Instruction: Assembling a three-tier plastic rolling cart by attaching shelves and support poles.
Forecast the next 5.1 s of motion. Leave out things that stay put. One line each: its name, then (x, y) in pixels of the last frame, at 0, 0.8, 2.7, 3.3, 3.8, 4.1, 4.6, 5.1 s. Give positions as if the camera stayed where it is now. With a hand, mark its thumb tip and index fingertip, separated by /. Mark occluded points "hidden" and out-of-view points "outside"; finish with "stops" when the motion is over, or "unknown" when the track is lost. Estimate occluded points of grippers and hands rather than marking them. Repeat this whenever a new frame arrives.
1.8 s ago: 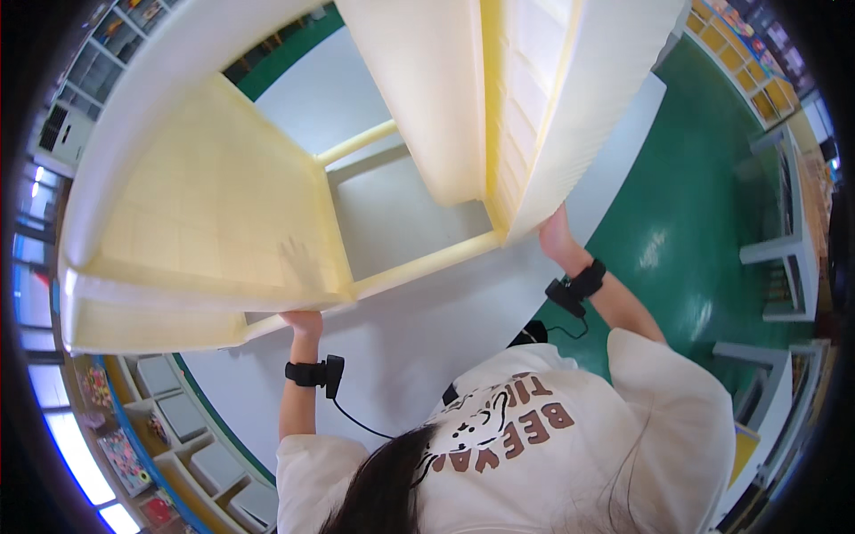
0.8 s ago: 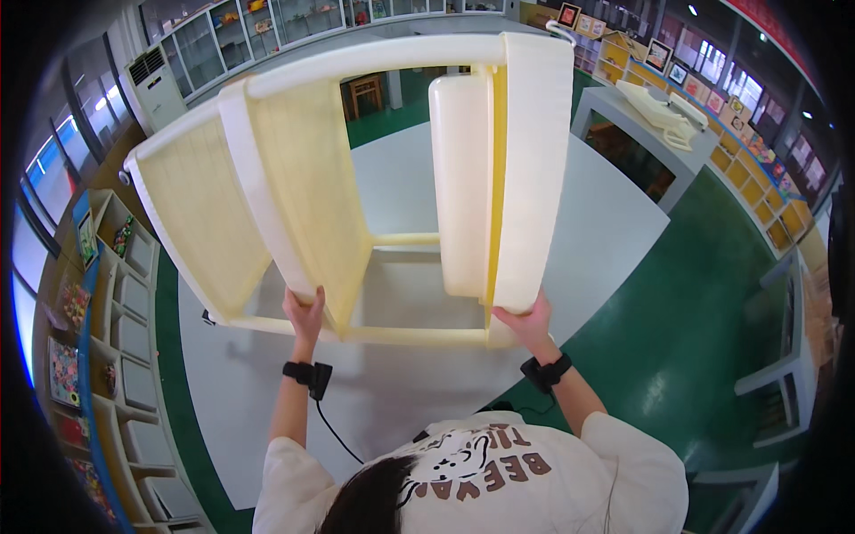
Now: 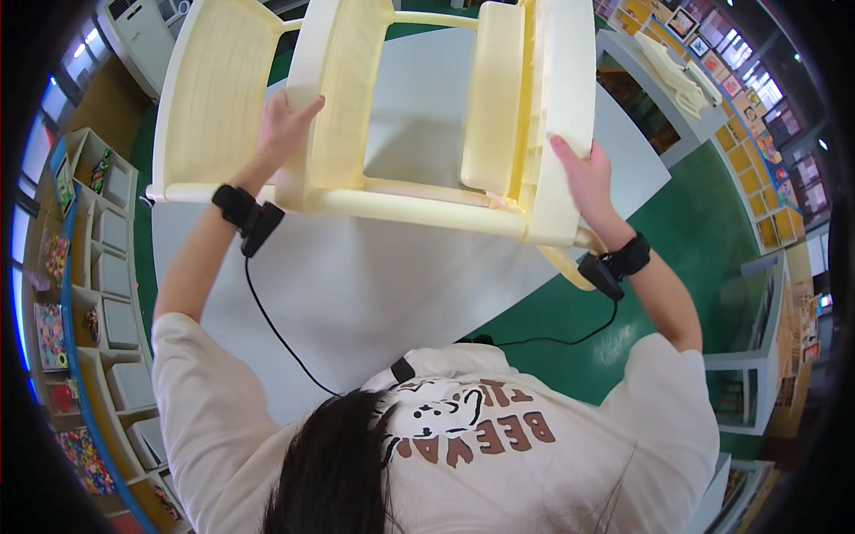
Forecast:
cream three-tier plastic rolling cart: (347, 87) (354, 109) (353, 127) (340, 139) (332, 151) (332, 155) (331, 151) (339, 137)
left hand: (324, 95)/(307, 98) (327, 77)/(306, 86) (448, 256)/(448, 238) (455, 256)/(451, 242) (457, 257)/(453, 241) (459, 259)/(455, 243) (382, 213)/(369, 209) (304, 170)/(315, 164)
right hand: (554, 135)/(560, 135) (542, 131)/(538, 136) (497, 259)/(510, 245) (502, 259)/(514, 249) (504, 259)/(518, 248) (498, 257)/(511, 249) (494, 262)/(514, 251) (472, 259)/(516, 255)

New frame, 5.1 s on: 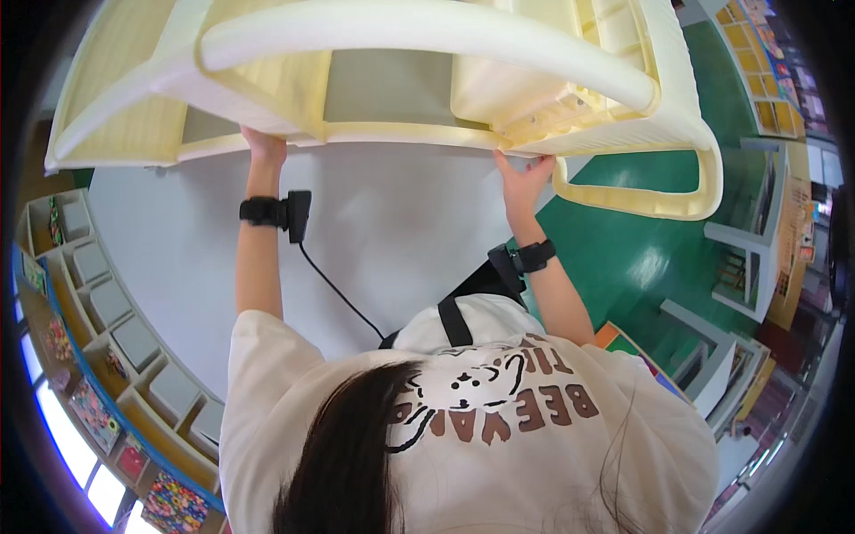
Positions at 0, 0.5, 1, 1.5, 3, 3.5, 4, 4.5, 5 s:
cream three-tier plastic rolling cart: (274, 40) (292, 25) (274, 33) outside (330, 7) outside (398, 6) outside outside
left hand: (241, 98)/(254, 83) (255, 110)/(276, 97) (255, 103)/(271, 92) (260, 153)/(261, 144) (259, 135)/(260, 123) (282, 155)/(283, 152) (292, 151)/(289, 148) (297, 161)/(293, 155) (236, 176)/(221, 161)
right hand: (494, 149)/(545, 137) (518, 169)/(543, 144) (519, 175)/(548, 146) (544, 226)/(544, 209) (395, 138)/(390, 105) (406, 138)/(393, 121) (428, 149)/(413, 138) (410, 146)/(406, 139) (414, 147)/(408, 112)

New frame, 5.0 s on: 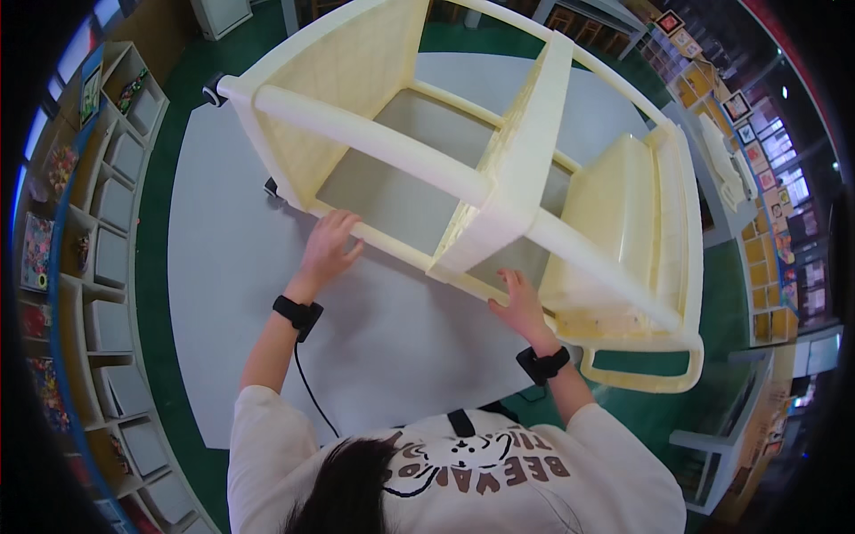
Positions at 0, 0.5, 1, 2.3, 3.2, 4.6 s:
cream three-tier plastic rolling cart: (514, 167) (493, 156) (493, 156) (487, 152) (486, 146) (481, 145)
left hand: (359, 236)/(358, 217) (422, 293)/(428, 286) (553, 367)/(564, 363) (571, 298)/(575, 290) (584, 286)/(600, 266) (627, 366)/(600, 353)
right hand: (493, 298)/(501, 272) (527, 385)/(531, 365) (641, 425)/(649, 422) (662, 332)/(650, 288) (653, 293)/(648, 271) (642, 125)/(617, 108)

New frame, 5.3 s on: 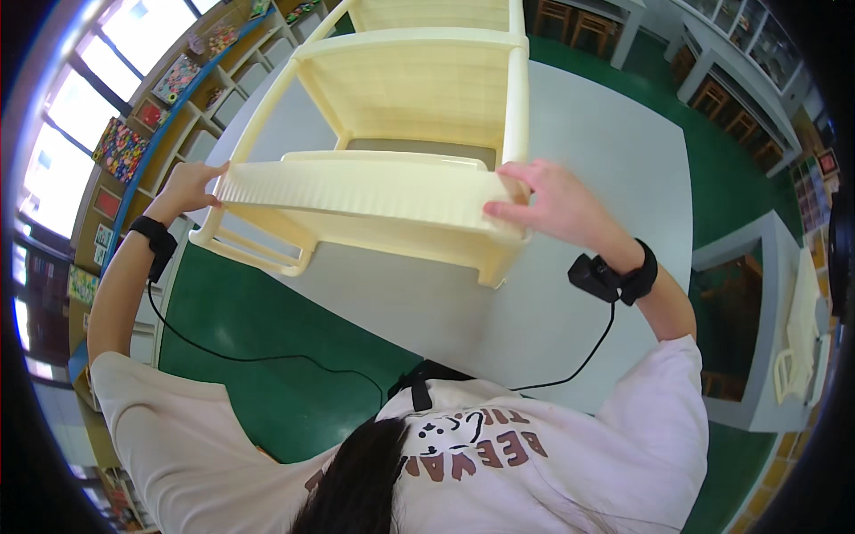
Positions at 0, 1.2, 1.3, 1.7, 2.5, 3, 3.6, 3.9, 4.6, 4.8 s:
cream three-tier plastic rolling cart: (414, 96) (443, 146) (441, 147) (418, 176) (426, 202) (444, 208) (451, 152) (442, 133) (415, 95) (417, 79)
left hand: (215, 206)/(227, 162) (315, 299)/(318, 271) (312, 302)/(314, 274) (289, 305)/(281, 269) (390, 350)/(386, 341) (384, 370)/(381, 361) (386, 364)/(384, 354) (367, 351)/(364, 337) (319, 328)/(289, 295) (358, 304)/(341, 290)
right hand: (489, 209)/(505, 180) (449, 211)/(448, 203) (445, 213)/(445, 206) (423, 222)/(420, 217) (455, 292)/(454, 270) (450, 303)/(457, 276) (443, 312)/(448, 288) (434, 309)/(443, 287) (425, 264)/(431, 248) (417, 264)/(428, 244)

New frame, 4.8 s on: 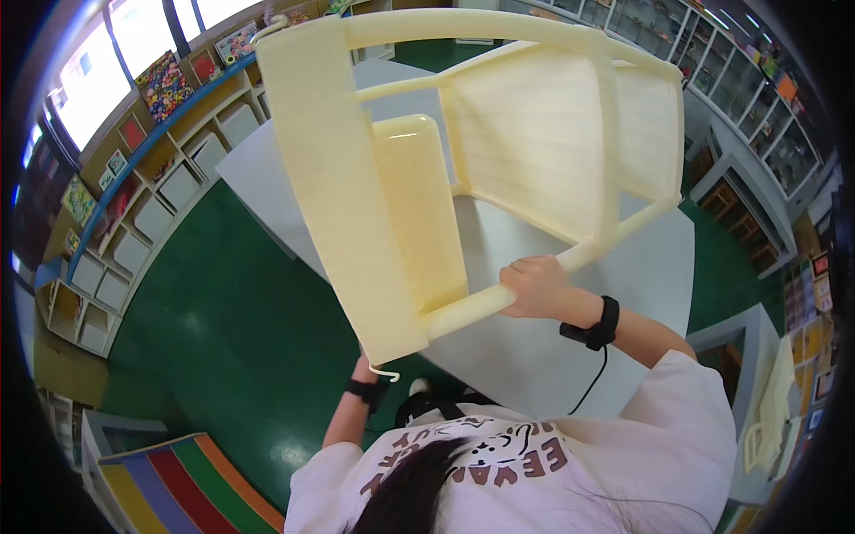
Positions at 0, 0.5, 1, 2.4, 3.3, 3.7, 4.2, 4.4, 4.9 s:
cream three-tier plastic rolling cart: (528, 140) (511, 137) (516, 116) (559, 91) (548, 91) (545, 95) (527, 95) (533, 109) (510, 96)
right hand: (498, 297)/(513, 282) (508, 297)/(526, 276) (534, 203)/(542, 180) (733, 61)/(724, 74) (575, 246)/(596, 208) (565, 256)/(569, 230) (549, 246)/(547, 236) (551, 247)/(560, 243) (538, 231)/(543, 233)

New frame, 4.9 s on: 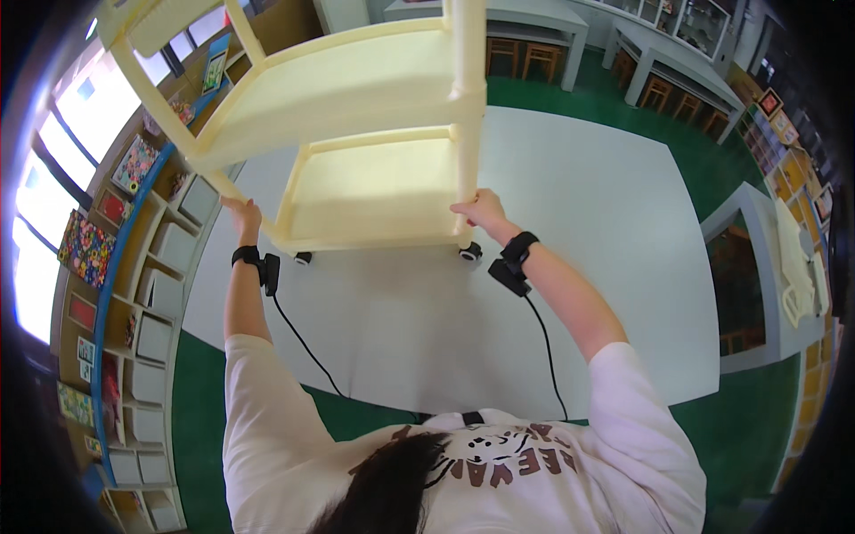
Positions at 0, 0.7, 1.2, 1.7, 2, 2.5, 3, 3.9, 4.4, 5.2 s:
cream three-tier plastic rolling cart: (341, 93) (353, 77) (353, 77) (353, 77) (353, 77) hidden hidden hidden hidden hidden
left hand: (252, 196)/(221, 191) (365, 283)/(344, 254) (531, 399)/(548, 377) (550, 381)/(560, 357) (606, 383)/(612, 362) (707, 392)/(711, 380) (738, 379)/(740, 369) (787, 346)/(789, 337) (781, 345)/(780, 332) (782, 337)/(780, 324)
right hand: (454, 204)/(462, 203) (581, 318)/(582, 306) (592, 445)/(601, 434) (626, 469)/(634, 462) (646, 462)/(652, 454) (692, 454)/(693, 450) (677, 503)/(672, 504) (785, 399)/(784, 400) (800, 368)/(799, 367) (814, 328)/(814, 325)

